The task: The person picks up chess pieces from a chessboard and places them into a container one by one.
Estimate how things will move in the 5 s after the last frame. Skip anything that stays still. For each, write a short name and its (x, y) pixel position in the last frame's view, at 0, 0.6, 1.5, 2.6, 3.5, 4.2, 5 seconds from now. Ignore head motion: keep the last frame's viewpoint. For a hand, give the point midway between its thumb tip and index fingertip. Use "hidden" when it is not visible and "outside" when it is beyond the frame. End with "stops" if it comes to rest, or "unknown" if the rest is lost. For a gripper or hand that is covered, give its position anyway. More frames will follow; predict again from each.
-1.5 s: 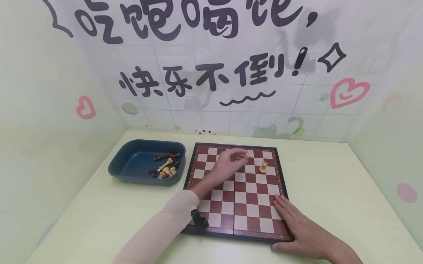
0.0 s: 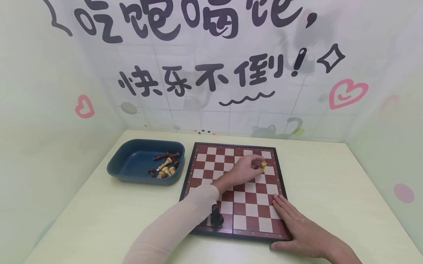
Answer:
cream chess piece: (263, 166) (263, 166) (263, 167) (256, 162) (251, 161) (239, 159) (228, 165)
left hand: (258, 164) (259, 164) (260, 165) (252, 161) (247, 159) (235, 157) (224, 162)

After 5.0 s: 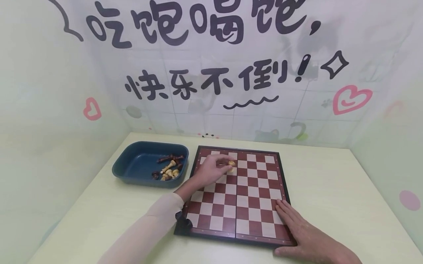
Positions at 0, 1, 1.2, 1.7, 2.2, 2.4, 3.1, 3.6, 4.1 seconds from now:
cream chess piece: (231, 166) (211, 163) (207, 162) (197, 158) (188, 157) (183, 158) (174, 157) hidden hidden
left hand: (227, 163) (207, 159) (203, 158) (193, 154) (184, 153) (179, 154) (169, 153) (165, 151) unknown

